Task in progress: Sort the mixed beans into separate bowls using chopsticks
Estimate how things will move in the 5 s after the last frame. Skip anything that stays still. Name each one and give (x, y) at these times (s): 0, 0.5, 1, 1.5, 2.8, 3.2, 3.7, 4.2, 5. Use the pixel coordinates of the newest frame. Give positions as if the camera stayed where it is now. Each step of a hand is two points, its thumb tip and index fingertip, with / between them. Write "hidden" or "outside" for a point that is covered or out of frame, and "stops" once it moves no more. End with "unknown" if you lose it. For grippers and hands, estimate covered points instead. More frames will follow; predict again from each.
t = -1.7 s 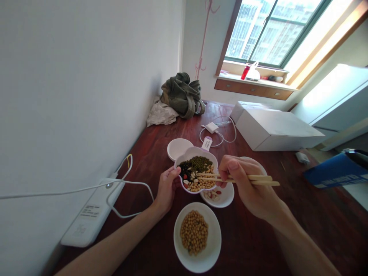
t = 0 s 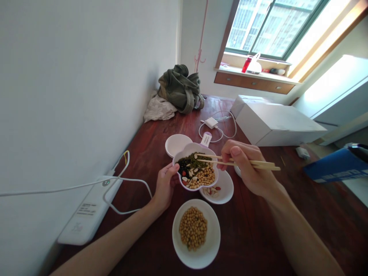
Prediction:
pair of wooden chopsticks: (237, 163) (234, 162) (242, 163) (287, 170) (245, 153) (289, 154) (282, 165) (251, 168) (245, 172)
right hand: (231, 148)/(227, 167) (229, 148)/(224, 166) (240, 146)/(230, 168) (271, 148)/(258, 174) (247, 132)/(239, 156) (287, 126)/(273, 159) (271, 141)/(262, 172) (241, 149)/(239, 174) (230, 158)/(234, 180)

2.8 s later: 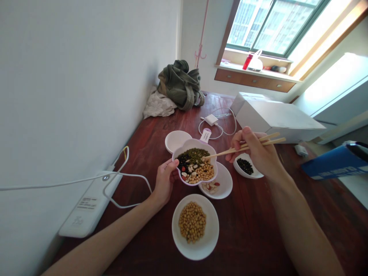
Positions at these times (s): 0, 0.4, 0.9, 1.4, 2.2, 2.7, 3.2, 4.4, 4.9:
pair of wooden chopsticks: (244, 148) (288, 149) (281, 160) (250, 163) (244, 167) (249, 168) (288, 180) (269, 202) (276, 193)
right hand: (247, 127)/(239, 152) (287, 121)/(272, 154) (271, 136)/(260, 167) (241, 144)/(238, 169) (230, 153)/(234, 175) (234, 153)/(236, 176) (263, 160)/(257, 183) (230, 184)/(238, 201) unknown

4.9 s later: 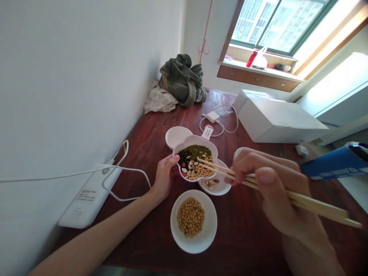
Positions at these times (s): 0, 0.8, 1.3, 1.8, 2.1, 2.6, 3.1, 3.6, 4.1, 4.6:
pair of wooden chopsticks: (278, 190) (290, 176) (234, 182) (289, 186) (289, 190) (230, 180) (234, 181) (238, 182) (279, 188) (282, 202)

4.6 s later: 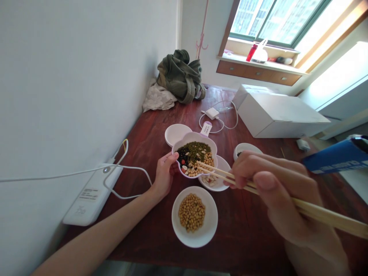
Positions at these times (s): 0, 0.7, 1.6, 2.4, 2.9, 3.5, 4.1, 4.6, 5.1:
pair of wooden chopsticks: (279, 196) (245, 181) (229, 179) (229, 187) (236, 190) (231, 187) (248, 177) (263, 169) (243, 165)
right hand: (246, 175)/(246, 197) (223, 168)/(228, 188) (212, 165)/(217, 182) (207, 175)/(216, 192) (213, 175)/(222, 194) (208, 174)/(218, 191) unknown

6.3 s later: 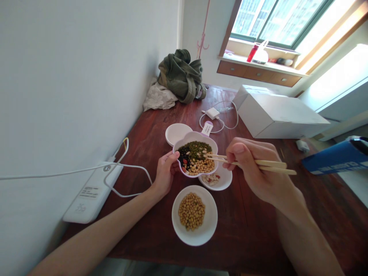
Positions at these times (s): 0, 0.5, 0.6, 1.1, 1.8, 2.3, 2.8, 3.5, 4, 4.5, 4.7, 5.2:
pair of wooden chopsticks: (250, 163) (294, 200) (263, 193) (227, 172) (230, 179) (248, 176) (283, 180) (231, 170) (231, 169) (226, 166) (234, 168) (229, 169)
red-skinned peanut: (185, 162) (185, 162) (185, 162) (185, 163) (188, 165) (193, 162) hidden hidden hidden hidden hidden hidden
right hand: (233, 147)/(234, 169) (248, 178)/(258, 198) (232, 175)/(236, 193) (213, 156)/(214, 178) (212, 164)/(218, 183) (231, 160)/(231, 184) (269, 157)/(255, 182) (221, 151)/(218, 176) (230, 146)/(219, 174) (224, 148)/(216, 172) (233, 147)/(221, 173) (219, 152)/(218, 176)

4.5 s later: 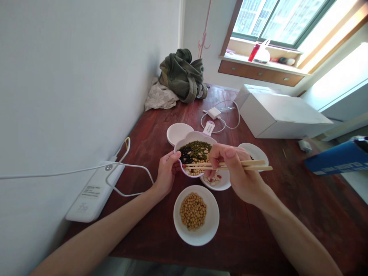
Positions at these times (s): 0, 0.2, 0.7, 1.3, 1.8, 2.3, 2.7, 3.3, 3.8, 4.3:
pair of wooden chopsticks: (229, 166) (237, 168) (232, 169) (241, 169) (293, 170) (232, 170) (268, 163) (250, 179) (246, 185) (293, 176)
right hand: (226, 147)/(218, 171) (236, 147)/(223, 173) (222, 152)/(220, 175) (237, 149)/(229, 176) (318, 139)/(274, 175) (220, 152)/(219, 176) (267, 137)/(247, 170) (227, 164)/(231, 184) (221, 170)/(229, 188) (284, 153)/(261, 176)

